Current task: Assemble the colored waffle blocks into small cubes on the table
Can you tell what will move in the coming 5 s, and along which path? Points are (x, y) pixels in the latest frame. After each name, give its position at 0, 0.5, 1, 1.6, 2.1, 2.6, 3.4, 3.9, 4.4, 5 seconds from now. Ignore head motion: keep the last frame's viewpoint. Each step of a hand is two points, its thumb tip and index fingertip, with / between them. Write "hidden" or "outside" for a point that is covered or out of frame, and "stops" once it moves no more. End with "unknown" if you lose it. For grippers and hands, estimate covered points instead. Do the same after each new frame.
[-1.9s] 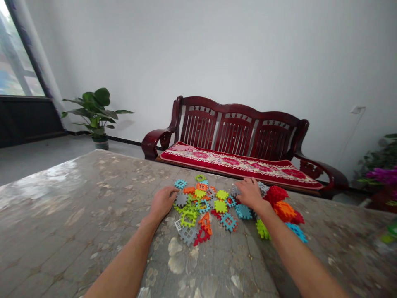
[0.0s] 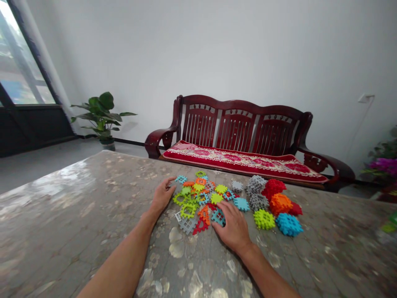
gray square waffle block: (188, 224) (188, 224) (188, 224) (189, 218) (218, 199) (216, 199) (224, 193) (260, 178) (258, 179) (257, 180)
small dark gray waffle block: (172, 185) (178, 188) (179, 189) hidden hidden hidden hidden hidden hidden hidden
left hand: (175, 186)/(176, 179) (178, 189)/(182, 182) (178, 186)/(182, 183) stops
right hand: (217, 221)/(216, 205) (223, 214)/(220, 202) (192, 235)/(191, 228) (194, 219)/(195, 222) (228, 193)/(225, 201) (218, 204)/(222, 194) (226, 199)/(228, 188) (262, 180)/(267, 169) (260, 179)/(262, 170) (216, 211)/(215, 198)

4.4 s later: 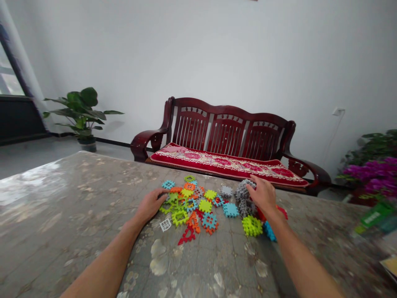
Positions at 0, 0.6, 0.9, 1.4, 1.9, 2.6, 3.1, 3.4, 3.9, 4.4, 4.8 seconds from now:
dark gray square waffle block: hidden hidden hidden hidden hidden (197, 193) (196, 193) (202, 196) (200, 203) stops
right hand: (248, 185)/(251, 176) (204, 220)/(204, 205) (205, 224)/(201, 214) (205, 210)/(203, 206) (205, 210)/(202, 201) (203, 195)/(201, 187) (196, 198)/(193, 189) (206, 200)/(203, 186) (202, 208)/(200, 196) (203, 206)/(201, 198) (203, 203)/(201, 197)

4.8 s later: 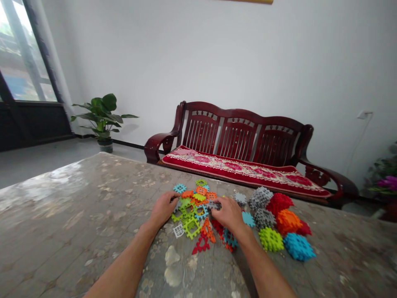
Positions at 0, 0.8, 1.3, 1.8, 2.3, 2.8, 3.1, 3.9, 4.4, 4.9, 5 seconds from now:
dark gray square waffle block: (213, 206) (223, 222) (222, 220) (224, 220) (223, 219) (223, 220) (234, 211) (265, 211) (267, 215) stops
blue square waffle block: (230, 238) (230, 238) (230, 238) (230, 238) (230, 238) (230, 238) (230, 238) (230, 238) (230, 238) (221, 223) (220, 220)
right hand: (216, 209)/(214, 203) (232, 227)/(226, 216) (225, 229)/(224, 210) (223, 224)/(226, 212) (220, 224)/(224, 208) (221, 226)/(225, 208) (235, 219)/(237, 198) (270, 218)/(264, 202) (249, 235)/(240, 214) (224, 232)/(219, 215) (224, 227)/(218, 212)

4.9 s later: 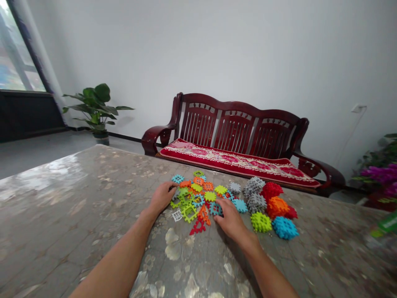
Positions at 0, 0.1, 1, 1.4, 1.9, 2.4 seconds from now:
left hand: (175, 189)/(179, 187) (174, 189)/(179, 187) (170, 186)/(176, 183) (172, 187)/(177, 185) (182, 190)/(186, 185) (182, 190)/(186, 188)
right hand: (219, 216)/(214, 202) (219, 212)/(213, 200) (220, 212)/(211, 207) (220, 213)/(210, 210) (220, 213)/(210, 210) (216, 204)/(215, 194)

